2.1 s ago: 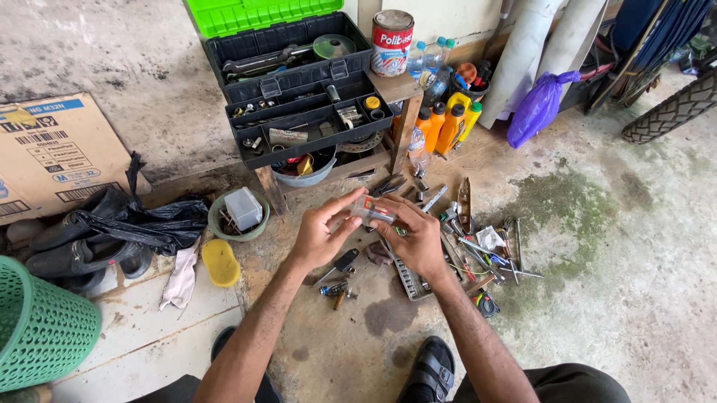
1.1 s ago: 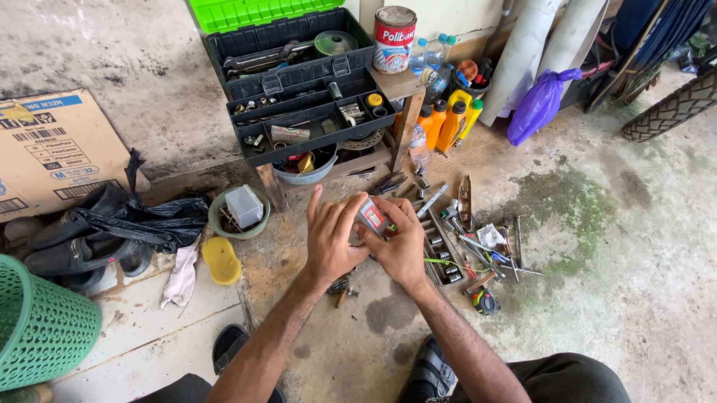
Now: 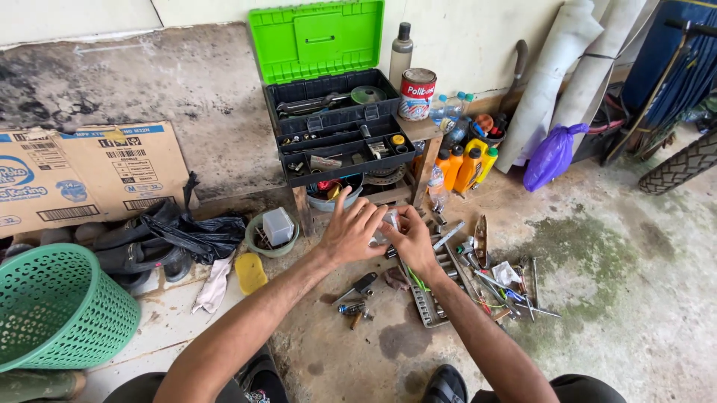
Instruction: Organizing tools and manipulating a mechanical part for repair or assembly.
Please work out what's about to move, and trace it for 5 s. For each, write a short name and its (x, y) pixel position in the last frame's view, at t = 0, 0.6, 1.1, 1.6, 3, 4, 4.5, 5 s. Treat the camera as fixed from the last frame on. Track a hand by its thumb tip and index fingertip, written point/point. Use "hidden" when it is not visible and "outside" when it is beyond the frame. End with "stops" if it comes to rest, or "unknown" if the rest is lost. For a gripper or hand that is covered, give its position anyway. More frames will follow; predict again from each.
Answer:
small clear plastic case with red label: (388, 224) (390, 219) (396, 206) (372, 188) (369, 136) stops
left hand: (386, 249)/(383, 206) (382, 245)/(388, 204) (383, 231)/(392, 192) (365, 216)/(366, 171) (364, 161)/(354, 130) (364, 163)/(360, 134) (365, 159)/(360, 126) (359, 154)/(356, 123)
right hand: (382, 224)/(389, 214) (384, 234)/(392, 222) (388, 225)/(406, 200) (372, 190)/(374, 166) (368, 129)/(379, 128) (369, 135)/(372, 126) (371, 134)/(372, 124) (378, 129)/(378, 119)

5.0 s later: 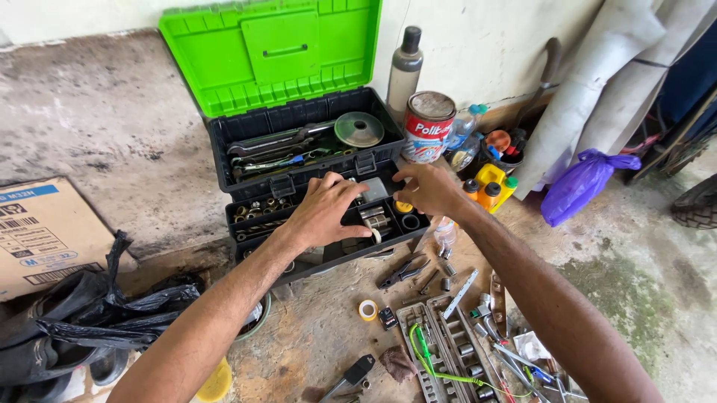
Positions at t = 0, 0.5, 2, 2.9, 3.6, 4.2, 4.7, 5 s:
small black relay: (388, 318) (388, 318) (388, 318) (388, 318) (378, 322) (403, 311) (444, 345) (461, 384)
brown rag: (398, 363) (398, 363) (398, 363) (398, 363) (380, 366) (430, 334) (463, 352) (481, 375)
left hand: (371, 240)/(364, 189) (384, 284)/(393, 229) (401, 377)/(411, 350) (374, 350)/(377, 323) (377, 337)/(369, 311) (407, 325)/(398, 296) (452, 366)/(443, 324) outside/(459, 358)
right hand: (398, 198)/(396, 180) (435, 245)/(428, 217) (459, 401)/(457, 369) (409, 369)/(408, 360) (385, 368)/(386, 349) (432, 333)/(436, 329) (460, 354)/(455, 334) (480, 366)/(469, 348)

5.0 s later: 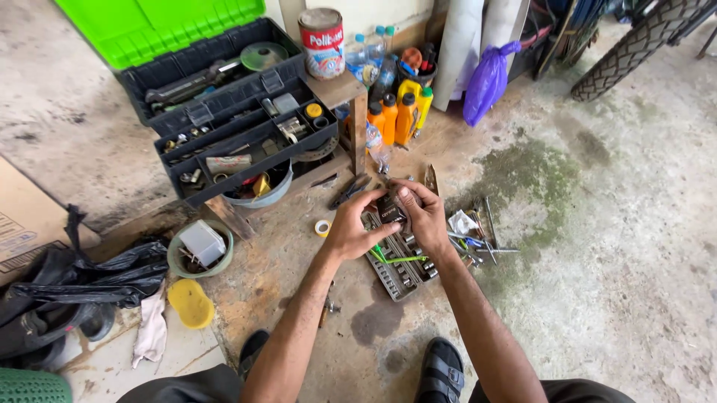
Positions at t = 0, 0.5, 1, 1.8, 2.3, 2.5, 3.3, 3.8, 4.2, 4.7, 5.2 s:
small black relay: (390, 209) (381, 212) (372, 217) (364, 216) (383, 225) (381, 221) (365, 208) (378, 219) (361, 210) (397, 233) (388, 215)
brown rag: (403, 198) (420, 196) (398, 215) (390, 222) (413, 209) (420, 210) (371, 225) (397, 221) (382, 219) (416, 212) (413, 211)
left hand: (398, 227)/(384, 190) (384, 241)/(373, 198) (373, 226)/(379, 208) (361, 222)/(372, 212) (370, 228)/(384, 210) (374, 227)/(382, 205) (358, 218)/(361, 209) (388, 228)/(377, 204) (364, 223)/(350, 191) (411, 248)/(400, 213) (393, 232)/(373, 205)
right hand: (401, 191)/(392, 184) (425, 180)/(421, 168) (395, 213)/(391, 209) (388, 221)/(391, 195) (412, 206)/(416, 190) (424, 204)/(426, 192) (371, 237)/(379, 208) (403, 225)/(400, 200) (395, 218)/(394, 192) (421, 207)/(415, 210) (423, 199)/(419, 198)

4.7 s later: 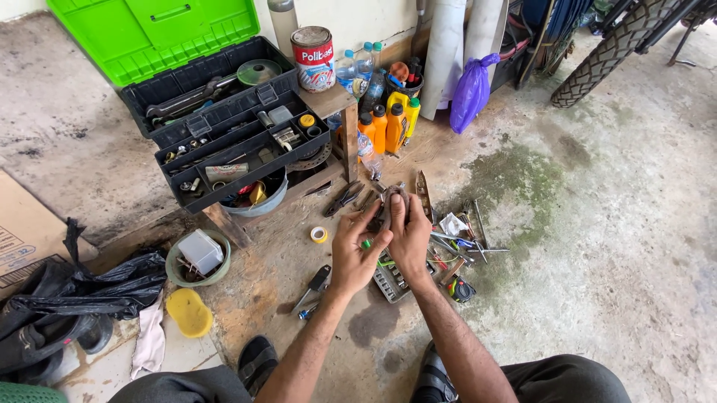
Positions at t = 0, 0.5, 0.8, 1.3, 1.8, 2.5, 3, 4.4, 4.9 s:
small black relay: (375, 223) (366, 207) (352, 210) (308, 223) (267, 168) (182, 177) (179, 160) (284, 93) (291, 105)
brown rag: (393, 205) (391, 203) (367, 208) (335, 221) (324, 200) (250, 198) (233, 182) (226, 195) (226, 195)
left hand: (388, 236)/(378, 206) (371, 221)/(353, 199) (340, 211)/(349, 200) (307, 216)/(315, 212) (275, 162)/(276, 169) (198, 172)/(190, 178) (187, 152)/(183, 159) (279, 118)/(275, 107) (285, 131)/(274, 115)
right hand: (396, 198)/(392, 203) (398, 190)/(395, 190) (377, 195)/(362, 197) (329, 208)/(327, 200) (302, 194)/(306, 177) (222, 191)/(226, 171) (204, 160)/(199, 144) (290, 106)/(280, 79) (295, 114)/(289, 97)

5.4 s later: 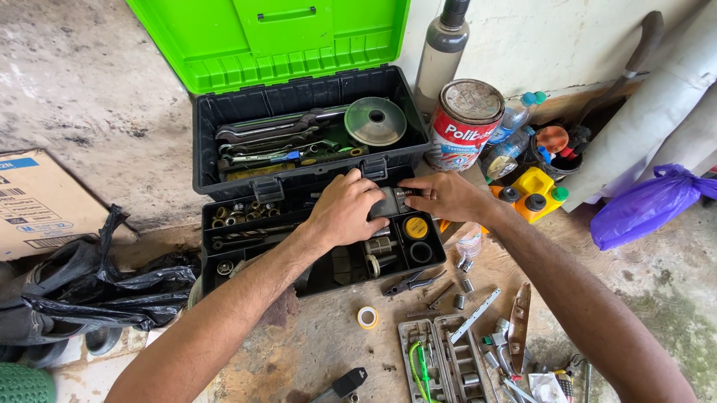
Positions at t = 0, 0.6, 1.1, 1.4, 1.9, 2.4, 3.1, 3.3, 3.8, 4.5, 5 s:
left hand: (385, 226)/(379, 198) (377, 229)/(374, 192) (365, 232)/(361, 191) (365, 231)/(361, 191) (360, 234)/(358, 203) (339, 240)/(340, 211) (324, 300)/(330, 262) (327, 354)/(331, 314) outside outside outside
right hand: (408, 202)/(401, 185) (407, 205)/(399, 178) (409, 206)/(398, 192) (413, 208)/(397, 195) (415, 210)/(400, 192) (388, 222)/(374, 197) (393, 276)/(378, 234) (418, 342)/(397, 288) outside outside outside

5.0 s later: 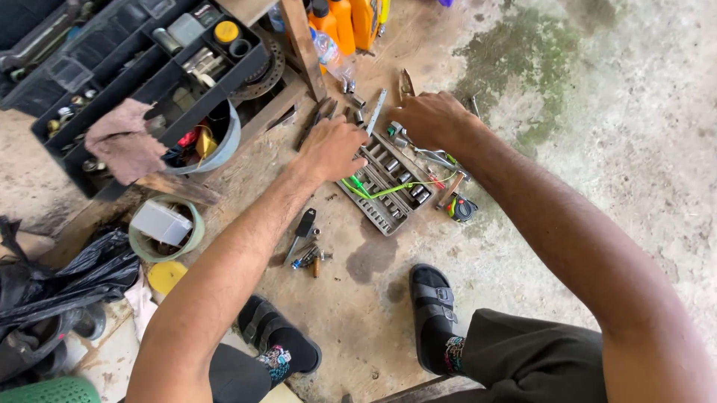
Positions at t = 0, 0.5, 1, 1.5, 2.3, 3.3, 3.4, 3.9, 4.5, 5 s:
small white plastic packet: (441, 132) (441, 132) (441, 132) (437, 149) (442, 142) (438, 135) stops
rusty copper-colored bolt: (450, 190) (450, 190) (450, 190) (450, 190) (450, 190) (436, 201) (436, 197) (425, 151) (410, 157) (410, 157)
green circuit tester with coiled cord: (357, 188) (357, 188) (357, 188) (357, 188) (357, 188) (357, 188) (357, 188) (357, 188) (339, 178) (338, 175)
left hand: (363, 163)/(364, 142) (395, 158)/(391, 147) (404, 159)/(402, 147) (402, 172)/(407, 153) (403, 181)/(411, 160) (405, 196)/(403, 188) (399, 193)/(400, 190) (391, 180)/(387, 180) (391, 179)/(388, 179) (388, 180)/(381, 183)
right hand: (413, 126)/(390, 121) (441, 128)/(427, 125) (452, 136)/(447, 122) (442, 150)/(443, 142) (449, 145)/(449, 138) (445, 194)/(439, 193) (444, 192)/(435, 191) (430, 165)/(429, 163) (438, 175)/(429, 175) (443, 163)/(438, 165)

